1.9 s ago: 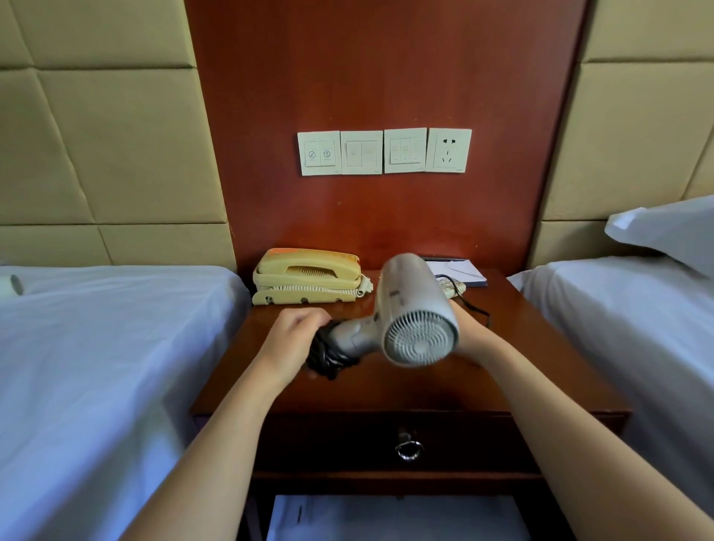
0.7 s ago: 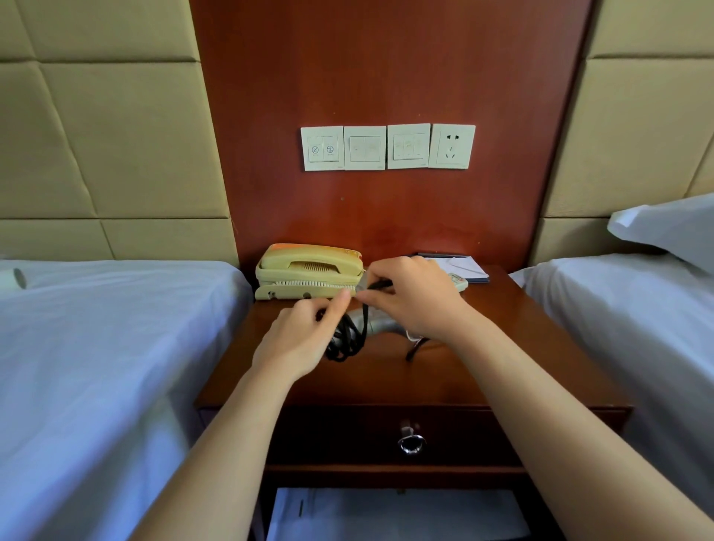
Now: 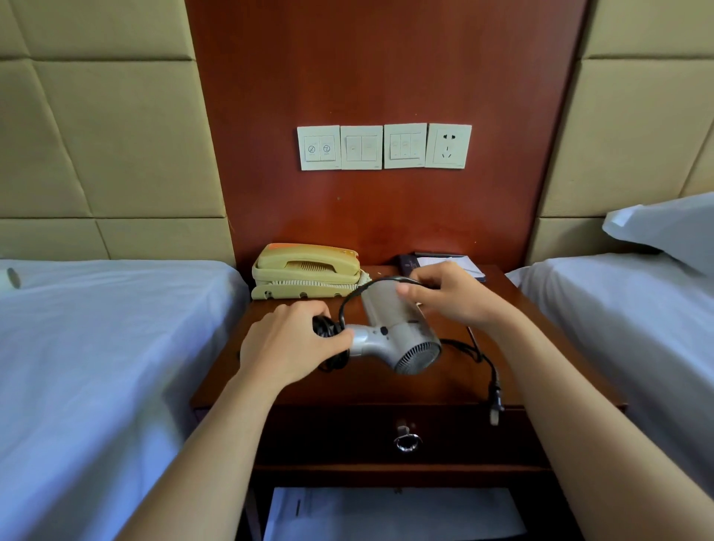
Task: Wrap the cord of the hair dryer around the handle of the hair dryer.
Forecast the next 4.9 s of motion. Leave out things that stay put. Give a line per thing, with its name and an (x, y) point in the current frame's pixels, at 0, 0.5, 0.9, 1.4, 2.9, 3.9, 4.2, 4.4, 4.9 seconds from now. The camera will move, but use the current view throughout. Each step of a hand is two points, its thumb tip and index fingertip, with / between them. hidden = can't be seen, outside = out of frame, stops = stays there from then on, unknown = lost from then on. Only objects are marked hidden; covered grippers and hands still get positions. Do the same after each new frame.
silver hair dryer with black cord: (379, 335) (391, 336) (372, 290) (304, 273) (392, 344) (397, 317) (357, 281) (354, 281) (358, 295)
left hand: (353, 329)/(326, 330) (350, 331)/(336, 346) (334, 294)/(335, 323) (279, 284)/(290, 318) (366, 311)/(343, 328) (337, 294)/(342, 334) (308, 286)/(325, 324) (306, 288)/(321, 322) (312, 279)/(311, 316)
right hand: (395, 287)/(425, 305) (424, 269)/(440, 293) (424, 304)/(434, 324) (389, 317)/(393, 323) (412, 270)/(434, 295) (427, 337)/(432, 343) (388, 326)/(407, 360) (373, 338)/(388, 370) (372, 328)/(391, 345)

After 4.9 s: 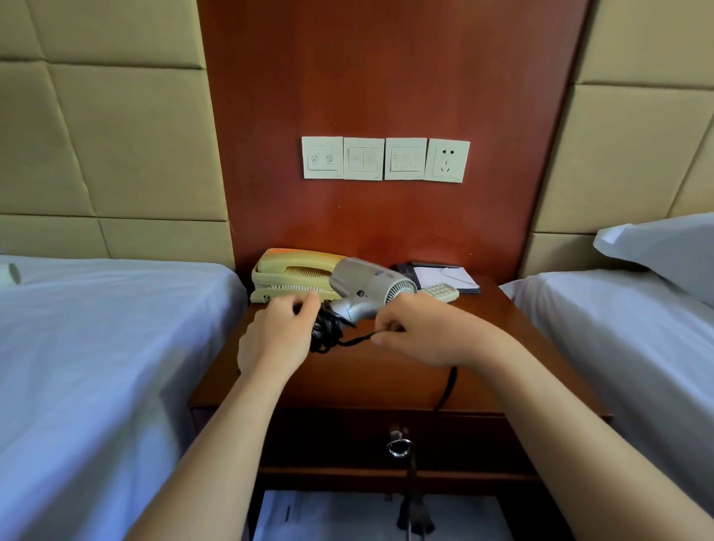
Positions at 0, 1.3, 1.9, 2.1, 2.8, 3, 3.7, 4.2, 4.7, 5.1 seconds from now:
silver hair dryer with black cord: (357, 301) (433, 400) (427, 345) (389, 299) (340, 290) (362, 304) (385, 327) (384, 324) (384, 321) (387, 319)
left hand: (313, 284)/(310, 320) (390, 350)/(358, 363) (376, 317)/(350, 343) (343, 288)/(347, 337) (316, 292)/(324, 304) (344, 305)/(345, 309) (353, 344)/(368, 321) (369, 349)/(357, 365) (342, 325)/(340, 336) (339, 320)/(337, 333)
right hand: (369, 333)/(387, 350) (422, 302)/(427, 312) (418, 350)/(448, 350) (418, 335)/(415, 350) (363, 350)/(357, 349) (370, 353)/(360, 356) (403, 331)/(396, 331) (373, 352)/(385, 345) (365, 351)/(359, 318) (363, 344)/(364, 338)

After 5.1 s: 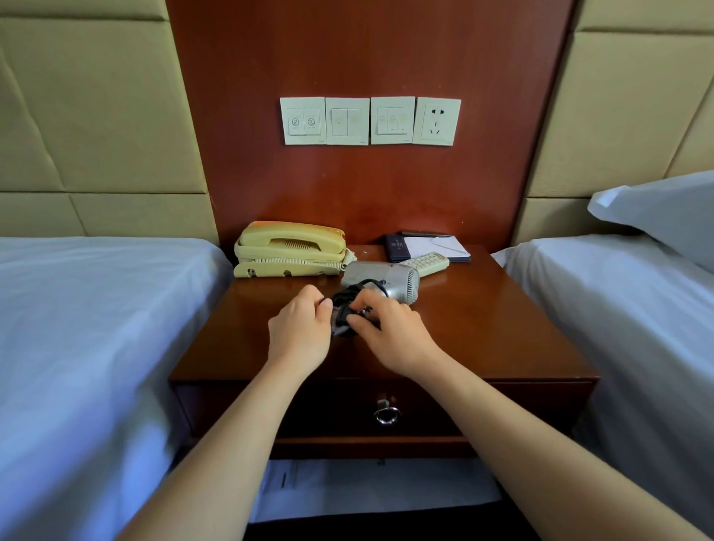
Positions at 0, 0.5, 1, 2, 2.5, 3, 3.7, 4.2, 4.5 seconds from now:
silver hair dryer with black cord: (371, 288) (379, 291) (382, 285) (388, 292) (392, 292) (391, 293) (402, 298) stops
left hand: (322, 290)/(320, 304) (328, 298)/(323, 309) (326, 296)/(323, 306) (328, 315)/(336, 303) (321, 320)/(323, 304) (317, 319)/(316, 312) (321, 313)/(320, 302) (316, 308)/(315, 296) (315, 310)/(323, 281)
right hand: (346, 314)/(348, 309) (338, 318)/(341, 311) (342, 312)/(341, 297) (335, 319)/(338, 308) (330, 312)/(341, 305) (325, 311)/(339, 306) (327, 309)/(338, 307) (322, 305)/(331, 300) (325, 308)/(333, 299)

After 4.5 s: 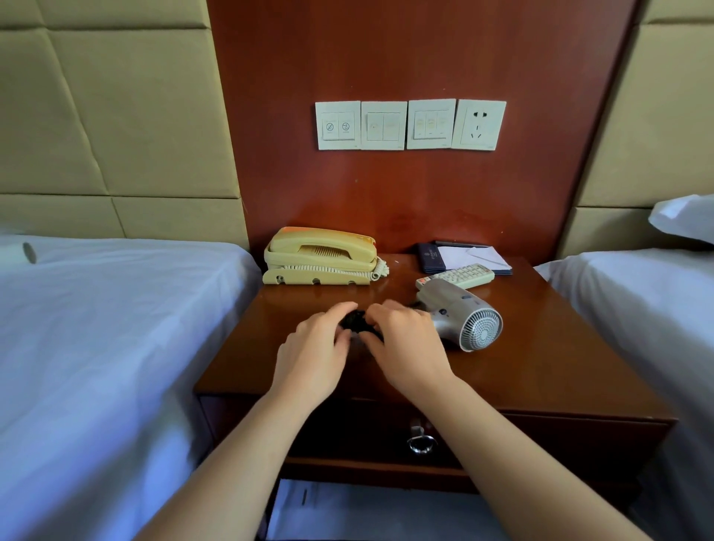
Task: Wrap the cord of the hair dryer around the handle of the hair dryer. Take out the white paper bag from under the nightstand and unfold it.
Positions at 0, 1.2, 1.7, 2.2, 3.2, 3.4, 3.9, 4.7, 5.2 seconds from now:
silver hair dryer with black cord: (444, 318) (427, 314) (459, 315) (467, 302) (486, 309) (503, 325) stops
white paper bag: (385, 512) (385, 512) (385, 512) (385, 512) (385, 512) (385, 512) (385, 512) (385, 512) (395, 487)
left hand: (346, 324)/(356, 292) (375, 330)/(380, 325) (460, 369)/(449, 355) (484, 341)/(454, 321) (494, 369)/(482, 353) (504, 399)/(492, 382) (420, 540)/outside outside (324, 517)/(320, 538)
right hand: (358, 323)/(366, 312) (414, 339)/(423, 351) (472, 344)/(477, 356) (491, 326)/(487, 336) (522, 357)/(520, 337) (529, 387)/(530, 392) outside outside (431, 540)/(434, 540)

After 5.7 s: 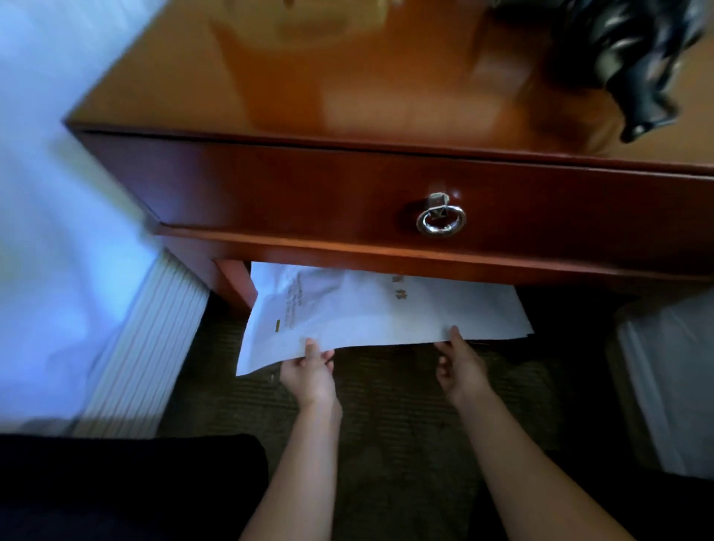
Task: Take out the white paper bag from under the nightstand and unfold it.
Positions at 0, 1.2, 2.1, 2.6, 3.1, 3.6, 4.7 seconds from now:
white paper bag: (374, 309) hidden hidden hidden hidden outside hidden

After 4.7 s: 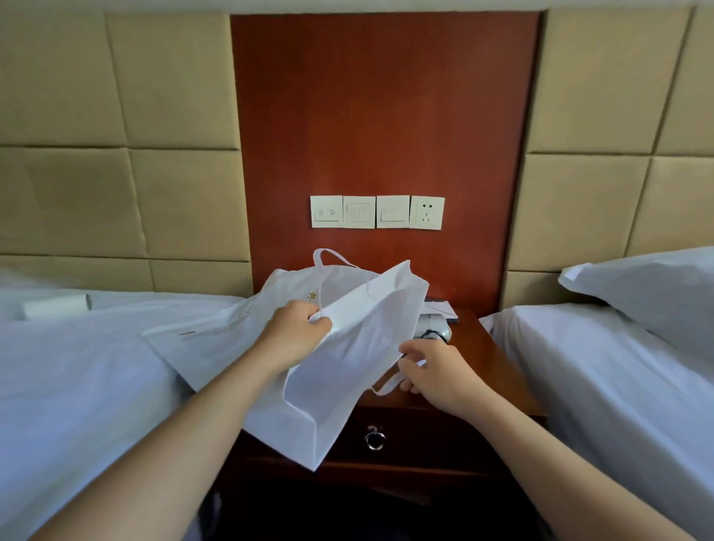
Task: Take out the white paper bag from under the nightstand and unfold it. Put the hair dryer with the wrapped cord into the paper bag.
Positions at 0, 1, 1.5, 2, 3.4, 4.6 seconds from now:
silver hair dryer with black cord: (433, 330) (433, 330) (433, 330) (433, 330) (443, 338) (384, 350)
white paper bag: (312, 363) (289, 329) (298, 341) (331, 361) (307, 368) (377, 395)
left hand: (325, 318)/(310, 329) (248, 227)/(225, 237) (276, 244)/(279, 259) (362, 270)/(341, 283) (312, 272)/(291, 277) (371, 218)/(343, 234)
right hand: (401, 356)/(395, 344) (315, 363)/(310, 367) (352, 338)/(344, 335) (443, 341)/(444, 358) (434, 335)/(445, 353) (374, 340)/(384, 350)

